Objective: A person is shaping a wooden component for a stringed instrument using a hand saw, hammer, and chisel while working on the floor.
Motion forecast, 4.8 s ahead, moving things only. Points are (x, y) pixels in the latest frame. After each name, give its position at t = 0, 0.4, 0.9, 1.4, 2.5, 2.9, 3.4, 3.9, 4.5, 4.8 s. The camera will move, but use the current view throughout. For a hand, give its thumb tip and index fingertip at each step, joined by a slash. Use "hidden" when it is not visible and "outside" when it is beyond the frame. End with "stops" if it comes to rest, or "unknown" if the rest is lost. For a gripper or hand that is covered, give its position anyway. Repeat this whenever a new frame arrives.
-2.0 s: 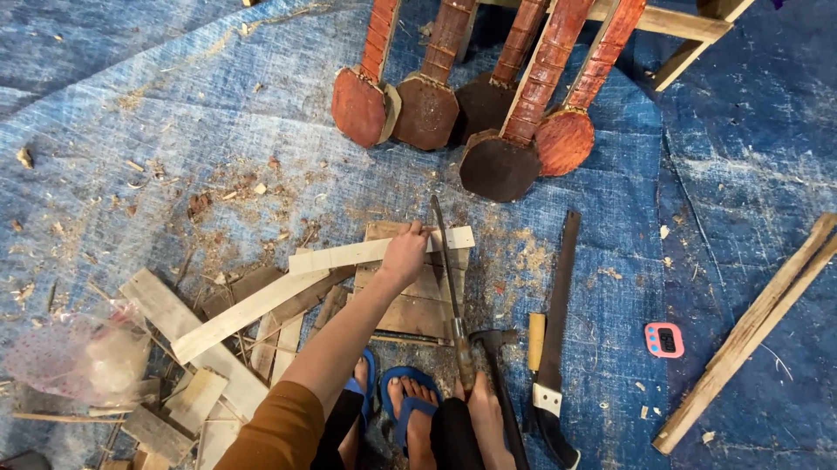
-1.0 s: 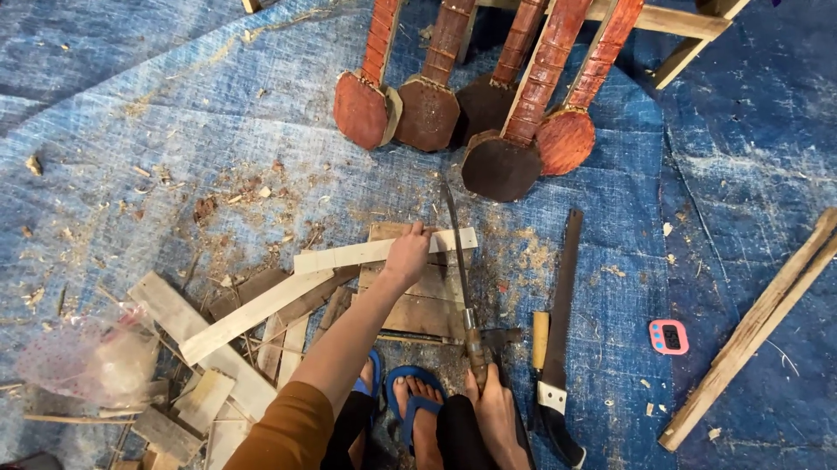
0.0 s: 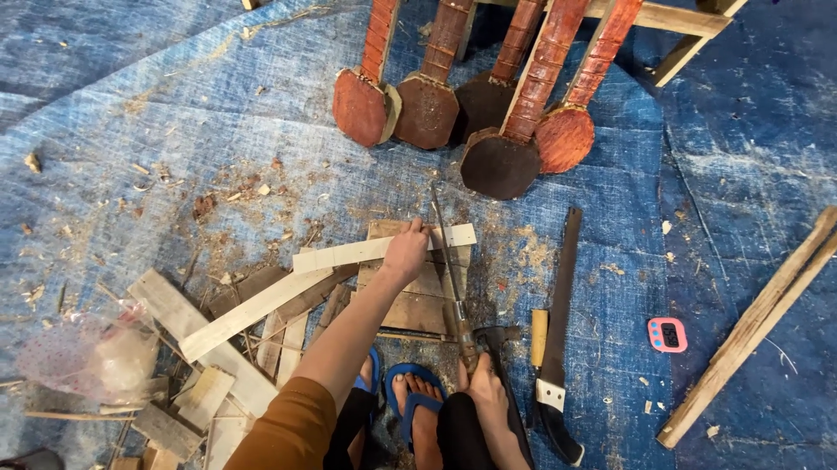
left hand: (415, 246)/(423, 231) (418, 245)/(423, 233) (416, 245)/(424, 232) (413, 249)/(424, 231) (417, 249)/(428, 229) (418, 244)/(426, 227) (418, 245)/(427, 226) (402, 254)/(405, 234) stops
right hand: (462, 368)/(480, 362) (464, 383)/(479, 380) (464, 381)/(481, 372) (458, 364)/(478, 355) (468, 361)/(472, 368) (470, 376)/(476, 382) (470, 377)/(477, 381) (473, 375)/(480, 373) (465, 364)/(471, 366) (467, 362)/(472, 365)

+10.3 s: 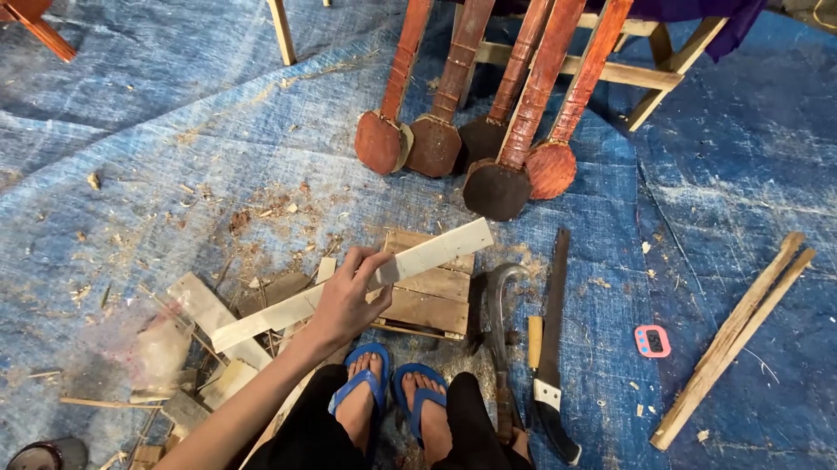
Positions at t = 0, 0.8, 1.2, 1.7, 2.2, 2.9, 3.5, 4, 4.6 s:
pale wooden strip with scored lines: (379, 274) (425, 216) (425, 214) (422, 217) (418, 226) (414, 230) stops
left hand: (382, 285)/(392, 255) (434, 229)/(430, 192) (431, 225)/(428, 195) (425, 228)/(424, 199) (425, 238)/(423, 203) (422, 240)/(418, 207) (422, 242)/(418, 212) (426, 245)/(421, 210) (427, 245)/(425, 207)
right hand: (494, 431)/(515, 424) (485, 172)/(476, 170) (483, 177)/(469, 156) (471, 183)/(462, 165) (465, 186)/(463, 179) (464, 195)/(459, 182) (463, 197)/(458, 180) (471, 200)/(464, 184) (469, 206)/(466, 195)

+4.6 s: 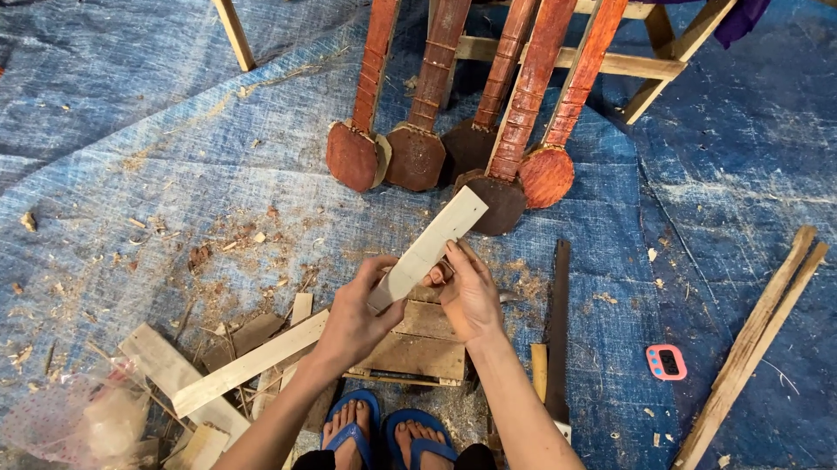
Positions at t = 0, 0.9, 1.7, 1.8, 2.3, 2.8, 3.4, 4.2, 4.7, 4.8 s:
pale wooden strip with scored lines: (388, 291) (371, 285) (367, 308) (363, 312) (346, 328) (348, 333) (352, 316) (374, 283) (381, 282) (381, 283)
curved billhook knife with wooden handle: (490, 375) (490, 375) (490, 375) (490, 375) (490, 375) (490, 375) (490, 375) (487, 374) (482, 342) (468, 338)
left hand: (403, 305)/(397, 261) (386, 304)/(401, 259) (384, 324)/(416, 283) (376, 326)/(409, 286) (367, 337)/(407, 305) (373, 346)/(408, 312) (375, 325)/(393, 285) (401, 302)/(404, 261) (393, 285)/(407, 263) (400, 286)/(410, 261)
right hand: (449, 251)/(445, 236) (479, 255)/(457, 253) (476, 292)/(519, 262) (479, 299)/(538, 261) (464, 308)/(471, 298) (468, 329)/(472, 299) (493, 362)/(509, 337) (489, 448)/(497, 431) (477, 390)/(480, 376) (468, 384)/(470, 371)

